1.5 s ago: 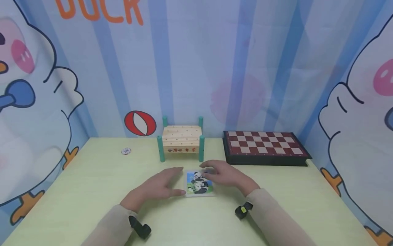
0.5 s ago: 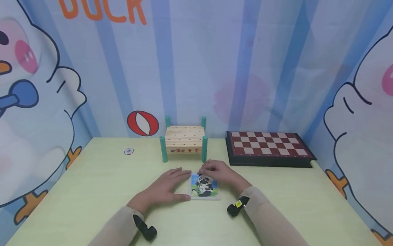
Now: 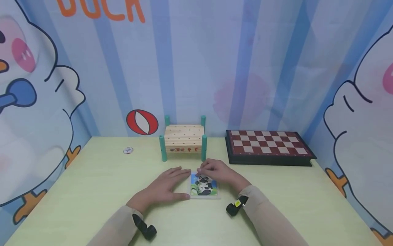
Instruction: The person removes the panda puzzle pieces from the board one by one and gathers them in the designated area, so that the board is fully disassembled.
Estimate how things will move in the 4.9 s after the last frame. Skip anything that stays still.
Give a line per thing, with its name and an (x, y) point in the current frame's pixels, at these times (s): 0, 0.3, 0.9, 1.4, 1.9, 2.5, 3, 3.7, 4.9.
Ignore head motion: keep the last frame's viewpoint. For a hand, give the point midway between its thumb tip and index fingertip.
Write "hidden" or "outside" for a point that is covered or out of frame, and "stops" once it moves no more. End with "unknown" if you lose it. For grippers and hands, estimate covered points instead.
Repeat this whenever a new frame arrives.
blue sky corner puzzle piece: (194, 178) (194, 178) (194, 178) (194, 178) (194, 178) (197, 175) (198, 170) (218, 173) (224, 175)
right hand: (197, 169) (197, 169) (197, 167) (196, 166) (195, 166) (195, 170) (196, 162) (214, 165) (219, 167)

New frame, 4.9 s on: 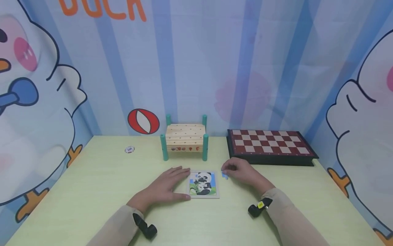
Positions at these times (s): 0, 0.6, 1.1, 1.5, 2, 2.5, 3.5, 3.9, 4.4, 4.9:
right hand: (220, 167) (221, 167) (220, 166) (220, 167) (219, 165) (208, 163) (197, 169) stops

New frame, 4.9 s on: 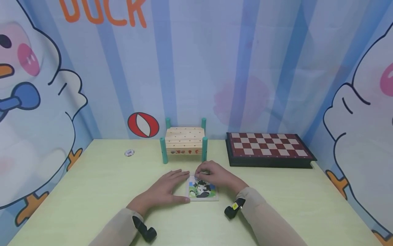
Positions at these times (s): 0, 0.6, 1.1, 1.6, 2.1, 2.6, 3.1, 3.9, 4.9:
panda ear and eye edge puzzle piece: (200, 180) (200, 180) (200, 180) (201, 177) (201, 177) (201, 177) (201, 177) (200, 175) (212, 167)
right hand: (196, 172) (195, 173) (195, 171) (196, 172) (196, 172) (197, 174) (198, 174) (197, 172) (209, 163)

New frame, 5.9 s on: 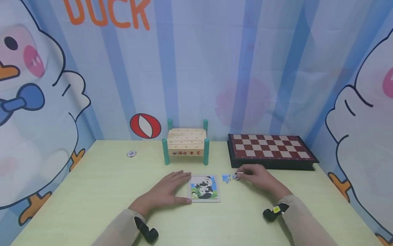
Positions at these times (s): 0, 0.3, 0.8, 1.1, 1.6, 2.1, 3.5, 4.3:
right hand: (233, 171) (234, 171) (232, 172) (233, 172) (233, 172) (233, 172) (211, 169) (207, 173)

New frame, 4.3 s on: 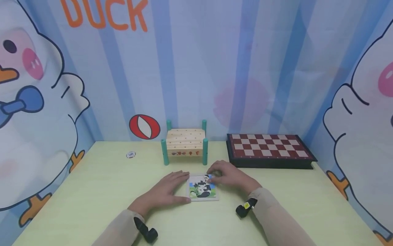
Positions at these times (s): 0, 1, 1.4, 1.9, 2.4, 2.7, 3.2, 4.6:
panda head and sky corner puzzle piece: (209, 178) (209, 178) (210, 177) (210, 176) (211, 173) (222, 173) (244, 176) (252, 177)
right hand: (206, 173) (207, 173) (207, 172) (207, 170) (208, 167) (217, 166) (238, 168) (245, 170)

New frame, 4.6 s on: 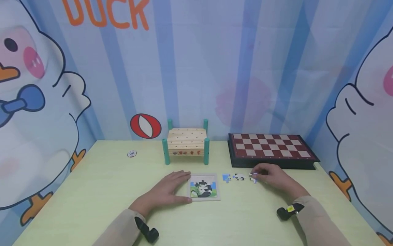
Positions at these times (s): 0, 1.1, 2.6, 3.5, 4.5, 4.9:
right hand: (247, 170) (246, 171) (246, 170) (235, 170) (195, 179) (195, 180)

